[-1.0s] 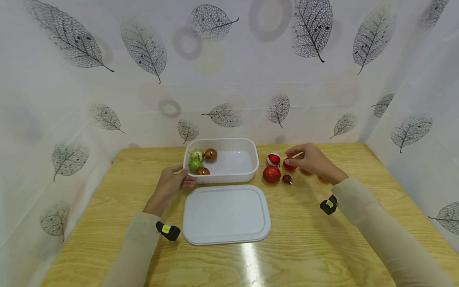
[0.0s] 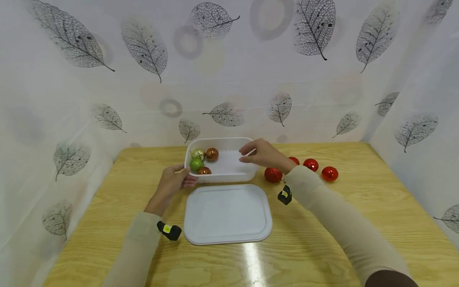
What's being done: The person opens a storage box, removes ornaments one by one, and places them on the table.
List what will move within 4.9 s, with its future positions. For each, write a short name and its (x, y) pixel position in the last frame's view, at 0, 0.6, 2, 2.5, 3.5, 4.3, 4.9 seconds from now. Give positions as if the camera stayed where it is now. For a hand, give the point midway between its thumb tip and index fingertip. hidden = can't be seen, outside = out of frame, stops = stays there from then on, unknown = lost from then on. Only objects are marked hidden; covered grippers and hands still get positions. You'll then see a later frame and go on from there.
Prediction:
shiny copper ball ornament: (204, 171) (204, 171) (203, 171) (204, 169) (220, 160) (243, 155) (269, 158)
right hand: (240, 157) (220, 164) (200, 173) (201, 171) (217, 158) (242, 154) (269, 158)

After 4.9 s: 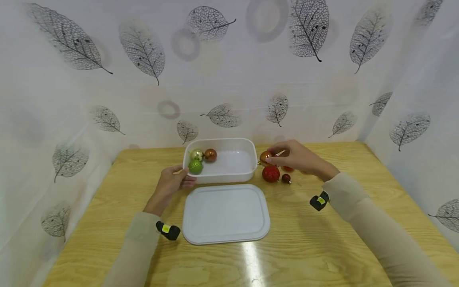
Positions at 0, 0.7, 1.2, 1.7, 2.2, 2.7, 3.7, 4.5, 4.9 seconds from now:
shiny copper ball ornament: (266, 158) (299, 166) (308, 175) (305, 181) stops
right hand: (266, 158) (299, 164) (307, 173) (304, 179) (304, 178) (308, 175) (284, 155) (234, 161) (217, 165)

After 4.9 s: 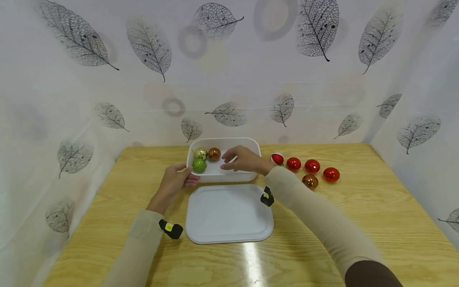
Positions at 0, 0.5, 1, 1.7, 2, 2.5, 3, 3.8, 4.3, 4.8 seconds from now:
green glitter ball ornament: (199, 166) (199, 166) (199, 166) (199, 166) (199, 167) (201, 161) (216, 153) (247, 142) (267, 142) (290, 147)
right hand: (222, 164) (210, 166) (205, 166) (199, 165) (197, 167) (202, 162) (216, 152) (246, 142) (267, 142) (290, 147)

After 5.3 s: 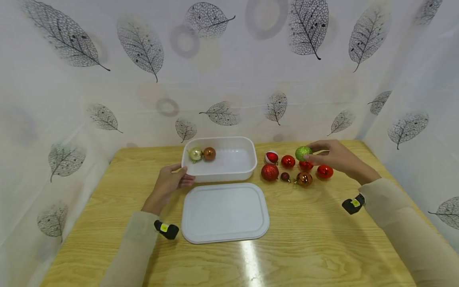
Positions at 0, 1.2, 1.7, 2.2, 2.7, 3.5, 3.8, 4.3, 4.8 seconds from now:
green glitter ball ornament: (303, 154) (325, 178) (322, 184) stops
right hand: (305, 152) (327, 177) (325, 182) (326, 181) (329, 179) (322, 162) (305, 155) (265, 153) (237, 158)

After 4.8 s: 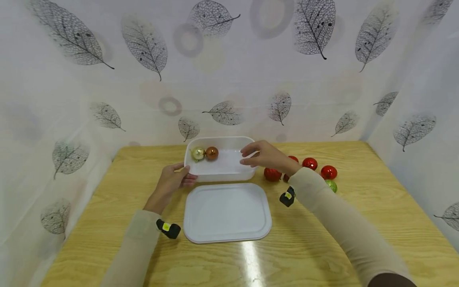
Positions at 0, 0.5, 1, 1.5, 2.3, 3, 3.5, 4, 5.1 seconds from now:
shiny copper ball ornament: (212, 154) (212, 154) (212, 154) (212, 154) (210, 157) (209, 160) (214, 154) (223, 146) (266, 148)
right hand: (240, 158) (224, 160) (217, 160) (217, 156) (210, 156) (208, 159) (213, 154) (222, 145) (266, 150)

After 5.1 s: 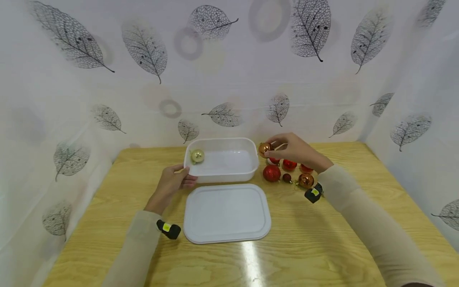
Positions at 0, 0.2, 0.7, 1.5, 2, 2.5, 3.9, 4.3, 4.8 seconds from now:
shiny copper ball ornament: (265, 149) (272, 154) (286, 170) (287, 190) (286, 193) (281, 189) (281, 189) hidden hidden
right hand: (264, 151) (272, 155) (286, 171) (288, 191) (287, 193) (288, 191) (252, 159) (230, 155) (214, 156)

